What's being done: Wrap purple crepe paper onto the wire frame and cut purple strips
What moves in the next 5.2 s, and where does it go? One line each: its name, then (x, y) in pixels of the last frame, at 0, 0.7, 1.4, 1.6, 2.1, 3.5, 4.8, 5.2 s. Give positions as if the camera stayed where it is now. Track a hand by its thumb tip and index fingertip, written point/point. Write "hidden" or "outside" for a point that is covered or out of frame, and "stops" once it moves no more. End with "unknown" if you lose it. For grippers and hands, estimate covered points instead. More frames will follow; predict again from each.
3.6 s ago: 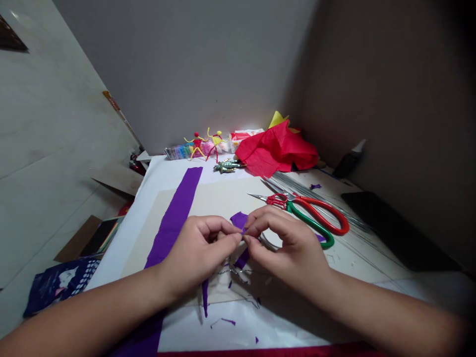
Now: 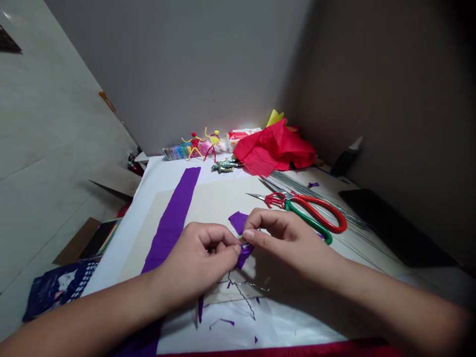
right hand: (243, 233)/(249, 242) (252, 242)/(246, 246) (254, 249)/(247, 249) (252, 245)/(246, 247) (248, 245)/(245, 249) (249, 244)/(247, 251) (251, 246)/(247, 247) (246, 238)/(248, 237)

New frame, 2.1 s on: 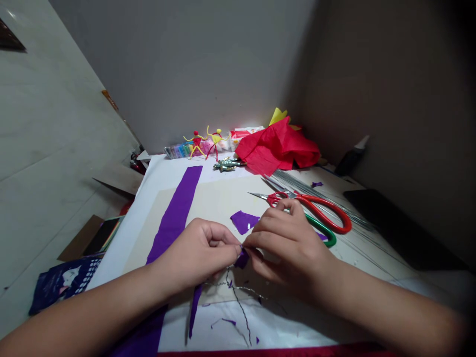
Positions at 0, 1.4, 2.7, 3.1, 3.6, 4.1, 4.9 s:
left hand: (241, 253)/(241, 262) (243, 250)/(239, 259) (242, 244)/(245, 254) (249, 245)/(244, 258) (238, 245)/(234, 256) (241, 253)/(233, 263) (234, 235)/(240, 266)
right hand: (251, 244)/(248, 249) (253, 243)/(251, 250) (255, 246)/(251, 246) (250, 237)/(251, 237) (262, 244)/(247, 246) (249, 249)/(246, 254) (250, 236)/(258, 257)

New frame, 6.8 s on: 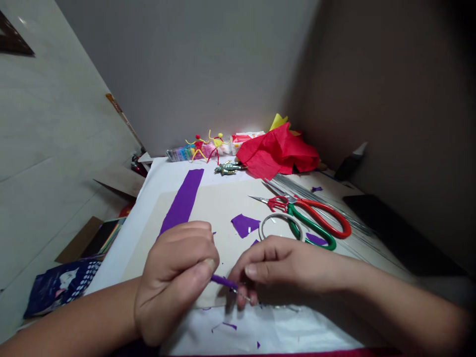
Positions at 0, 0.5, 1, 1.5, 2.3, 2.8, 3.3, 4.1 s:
wire stick figure with purple-wrapped arms: (225, 292) (218, 286) (211, 282) (231, 249) (232, 206) (214, 198) (192, 223) (202, 246)
right hand: (243, 271)/(231, 293) (238, 281)/(225, 274) (240, 261)/(238, 269) (262, 225)/(253, 228) (254, 198)/(256, 204) (229, 193)/(232, 188) (212, 208)/(212, 197) (221, 248)/(225, 239)

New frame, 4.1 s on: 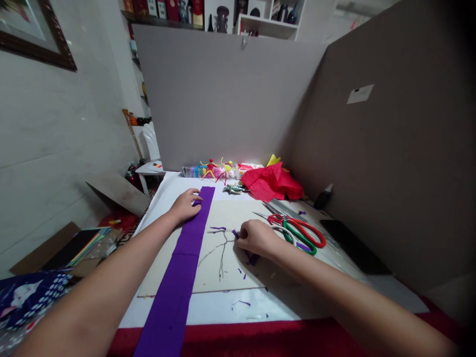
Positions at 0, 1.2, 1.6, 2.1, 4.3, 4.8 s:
wire stick figure with purple-wrapped arms: (225, 241) (228, 219) (228, 215) (232, 203) (234, 207) (234, 207)
long purple crepe paper sheet: (184, 258) (184, 258) (184, 258) (184, 258) (168, 281) (192, 288)
left hand: (203, 200)/(205, 195) (235, 209)/(234, 220) (233, 203)/(233, 213) (213, 198)/(212, 198) (196, 222)/(195, 217) (180, 237)/(181, 226)
right hand: (241, 242)/(242, 237) (243, 207)/(241, 212) (239, 199)/(237, 198) (239, 197)/(239, 195) (161, 273)/(164, 255) (190, 264)/(191, 254)

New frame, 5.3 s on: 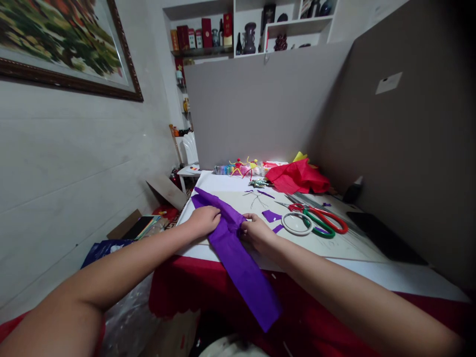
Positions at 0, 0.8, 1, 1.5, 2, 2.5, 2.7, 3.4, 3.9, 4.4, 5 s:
long purple crepe paper sheet: (231, 244) (229, 246) (227, 242) (223, 238) (225, 238) (225, 232) stops
small red-handled scissors: (294, 207) (294, 207) (294, 207) (294, 207) (292, 208) (292, 192) (275, 205) (237, 237) (237, 237) (237, 241) (238, 244)

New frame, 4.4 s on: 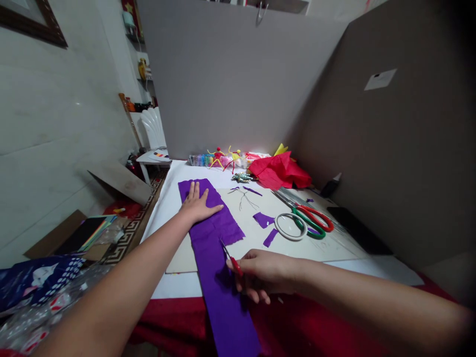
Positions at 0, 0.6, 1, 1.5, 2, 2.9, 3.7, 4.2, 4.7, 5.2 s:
small red-handled scissors: (234, 264) (241, 275) (234, 272) (234, 271) (232, 260) (226, 243) (228, 243) (231, 241) (238, 241) (259, 226)
right hand: (227, 263)/(240, 290) (229, 268)/(243, 292) (223, 261)/(237, 286) (223, 263)/(237, 286) (223, 255)/(235, 281) (219, 245)/(229, 266) (219, 244)/(229, 266) (221, 240)/(228, 263) (225, 241)/(235, 260) (246, 234)/(248, 244)

